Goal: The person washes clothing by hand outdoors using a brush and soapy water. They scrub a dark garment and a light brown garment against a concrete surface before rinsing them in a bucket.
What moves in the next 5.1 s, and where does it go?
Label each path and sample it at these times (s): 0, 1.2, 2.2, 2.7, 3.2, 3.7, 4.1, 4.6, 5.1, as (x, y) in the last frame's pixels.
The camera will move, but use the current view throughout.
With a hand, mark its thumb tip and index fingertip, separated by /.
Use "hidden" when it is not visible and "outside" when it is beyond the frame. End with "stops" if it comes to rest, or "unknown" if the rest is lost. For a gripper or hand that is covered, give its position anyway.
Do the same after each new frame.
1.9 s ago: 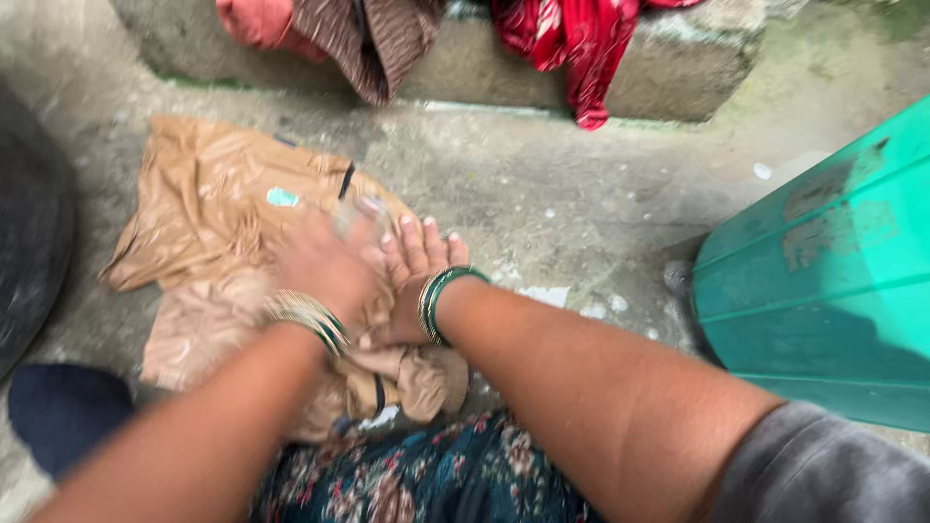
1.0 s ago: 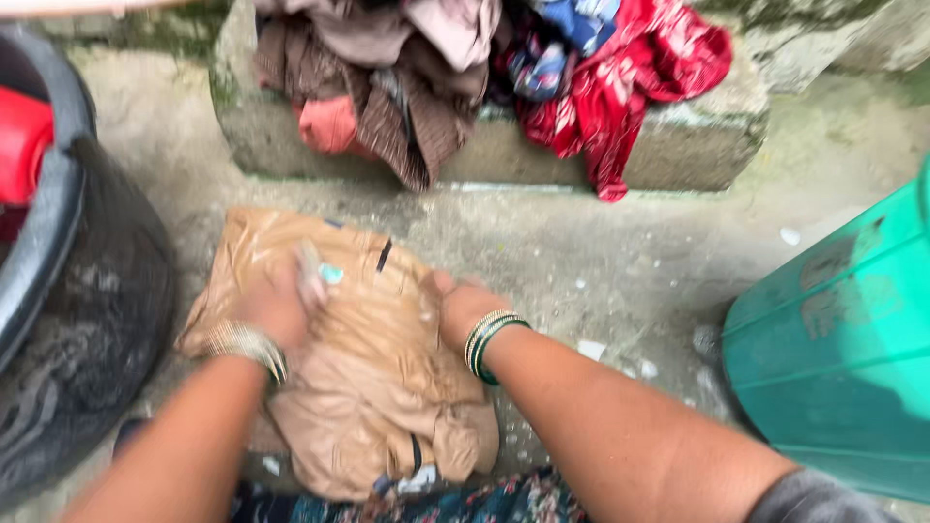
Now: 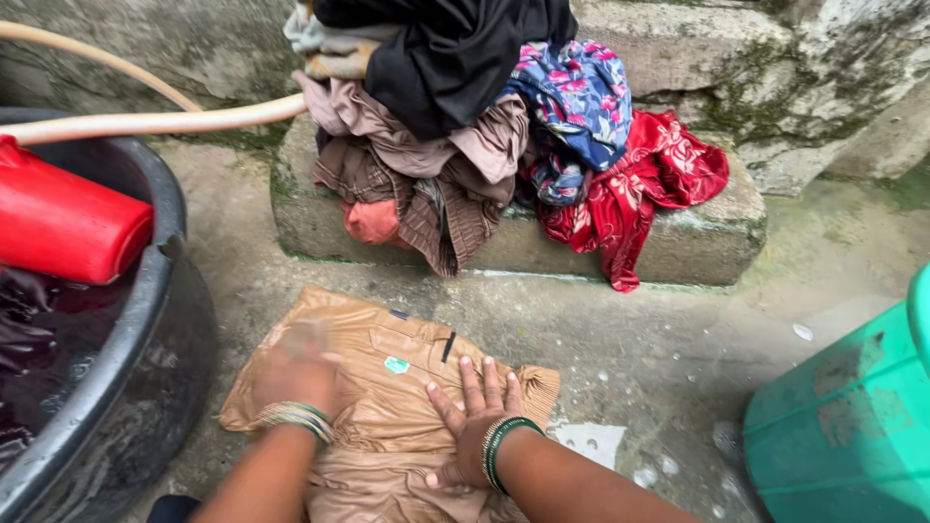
light brown shorts: (385, 414) (376, 404) (500, 399) (487, 407) (497, 403) (488, 414) (486, 411) (492, 399) (465, 372)
scrub brush: (305, 353) (498, 368) (426, 400) (337, 339) (347, 351) (362, 393) (363, 445) (319, 353) (268, 399)
left hand: (325, 352)/(315, 352) (486, 383)/(486, 347) (442, 391)/(429, 343) (344, 356)/(332, 311) (360, 371)/(342, 331) (375, 415)/(356, 364) (376, 470)/(347, 413) (333, 364)/(306, 323) (283, 394)/(223, 380)
right hand: (427, 488)/(432, 385) (432, 481)/(435, 390) (460, 387)/(467, 364) outside/(374, 458) outside/(379, 462) outside/(373, 456) outside/(383, 460) (392, 453)/(387, 433) (377, 500)/(355, 408)

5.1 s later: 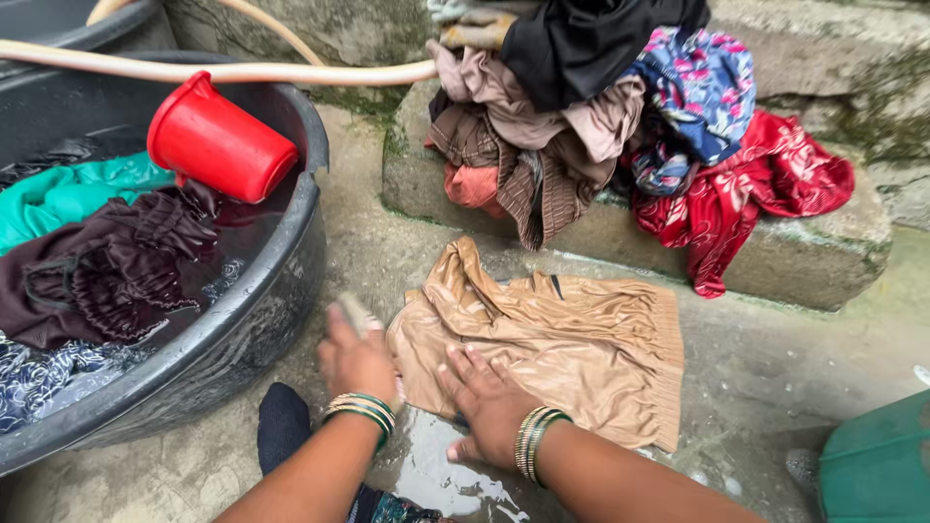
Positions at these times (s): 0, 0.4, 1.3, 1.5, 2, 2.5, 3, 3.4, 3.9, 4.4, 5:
light brown shorts: (541, 346) (548, 353) (539, 337) (546, 341) (529, 343) (533, 339) (531, 346) (525, 330) (502, 390) (500, 355) (488, 393)
scrub brush: (363, 334) (380, 282) (494, 398) (409, 323) (494, 396) (470, 363) (397, 331) (358, 321) (357, 355) (356, 389) (356, 389)
left hand: (377, 332)/(330, 310) (398, 293)/(379, 267) (498, 419)/(498, 364) (429, 347)/(420, 322) (494, 427)/(496, 381) (472, 369)/(451, 354) (423, 352)/(407, 325) (374, 336)/(352, 306) (446, 281)/(415, 243) (515, 293)/(496, 299) (444, 312)/(420, 319)
right hand: (445, 438)/(438, 356) (449, 463)/(446, 383) (496, 486)/(520, 376) (499, 476)/(515, 365) (490, 465)/(507, 365) (505, 479)/(521, 387) (489, 466)/(504, 369) (495, 393)/(493, 393) (549, 403)/(586, 317) (519, 325)/(537, 278) (565, 300)/(566, 309)

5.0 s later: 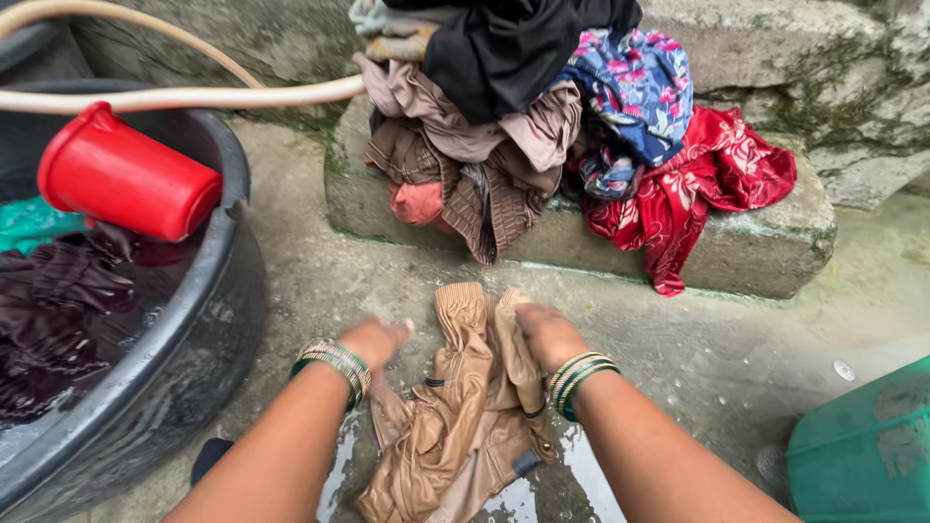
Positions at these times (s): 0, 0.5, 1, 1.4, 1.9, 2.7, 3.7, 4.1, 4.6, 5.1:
light brown shorts: (458, 407) (426, 378) (434, 313) (408, 337) (408, 337) (424, 357) (427, 477) (444, 480) (436, 489) (424, 488)
left hand: (402, 329)/(381, 338) (424, 265)/(398, 245) (471, 416)/(493, 350) (177, 324)/(182, 329) (110, 360)/(141, 385) (424, 374)/(418, 341) (412, 360)/(415, 362) (427, 364)/(419, 351) (398, 328)/(398, 339) (377, 334)/(378, 341)
right hand: (523, 306)/(527, 314) (428, 372)/(427, 296) (493, 315)/(486, 290) (156, 412)/(138, 342) (93, 401)/(105, 353) (426, 372)/(436, 318) (425, 363)/(428, 362) (431, 382)/(442, 365) (402, 348)/(419, 325) (407, 360)/(418, 339)

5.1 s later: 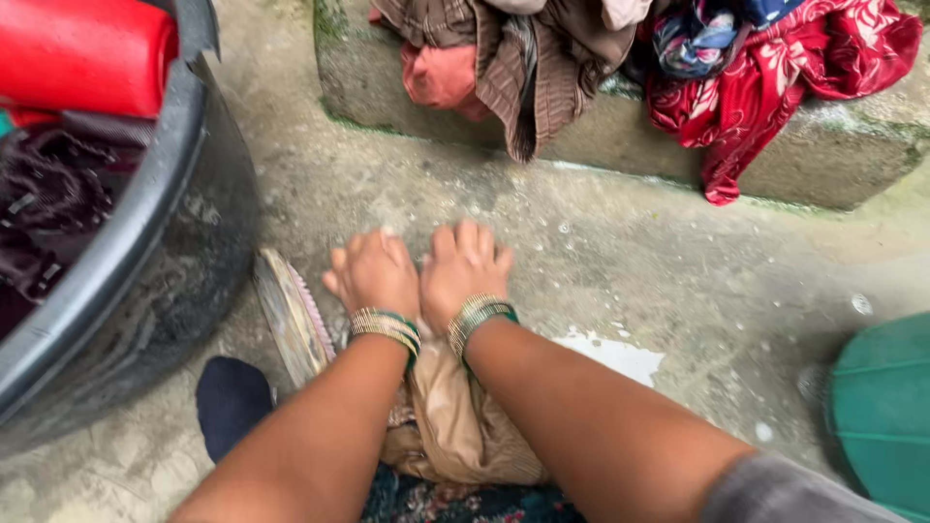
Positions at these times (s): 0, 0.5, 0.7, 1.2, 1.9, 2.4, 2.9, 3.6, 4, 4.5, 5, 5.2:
light brown shorts: (448, 395) (473, 395) (438, 373) (445, 435) (455, 338) (438, 348) (436, 296) (441, 343) (443, 348) (439, 332) (439, 368) (438, 354)
left hand: (391, 234)/(391, 243) (440, 287)/(436, 297) (390, 212)/(387, 227) (411, 284)/(401, 291) (420, 293)/(400, 287) (417, 254)/(451, 271) (427, 214)/(416, 235) (417, 288)/(413, 282) (421, 275)/(415, 283) (415, 244)/(406, 242) (421, 287)/(418, 286) (417, 269)/(416, 281)
right hand: (428, 264)/(439, 241) (440, 305)/(443, 296) (409, 244)/(419, 236) (417, 278)/(432, 275) (441, 304)/(451, 295) (420, 269)/(434, 240) (430, 216)/(436, 213) (424, 290)/(418, 245) (439, 300)/(438, 283) (437, 267)/(445, 241) (415, 349)/(431, 281) (414, 336)/(436, 277)

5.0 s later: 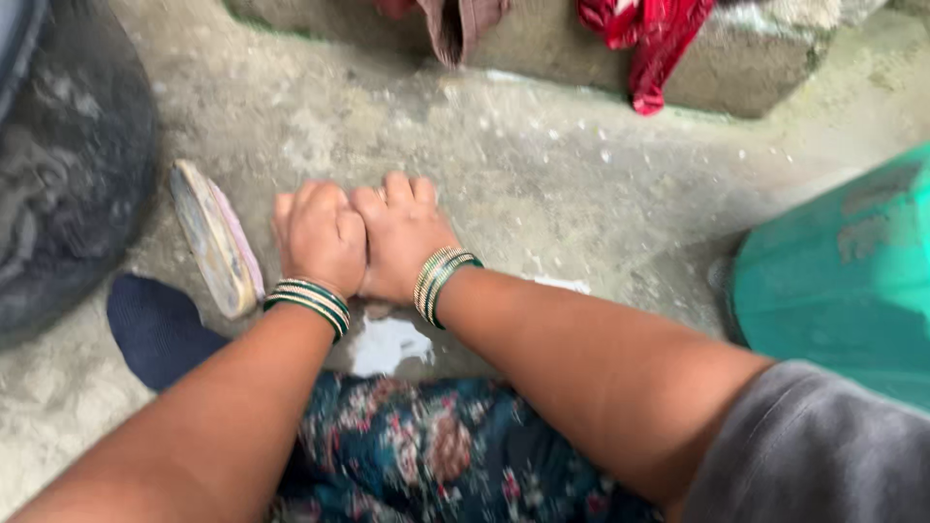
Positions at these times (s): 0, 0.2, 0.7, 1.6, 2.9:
light brown shorts: (373, 291) (372, 278) (371, 263) outside hidden
left hand: (347, 208)/(343, 208) (341, 191)/(343, 205) (341, 177)/(335, 184) outside (908, 227)/outside
right hand: (346, 274)/(357, 201) (343, 260)/(362, 197) (346, 256)/(360, 186) outside outside

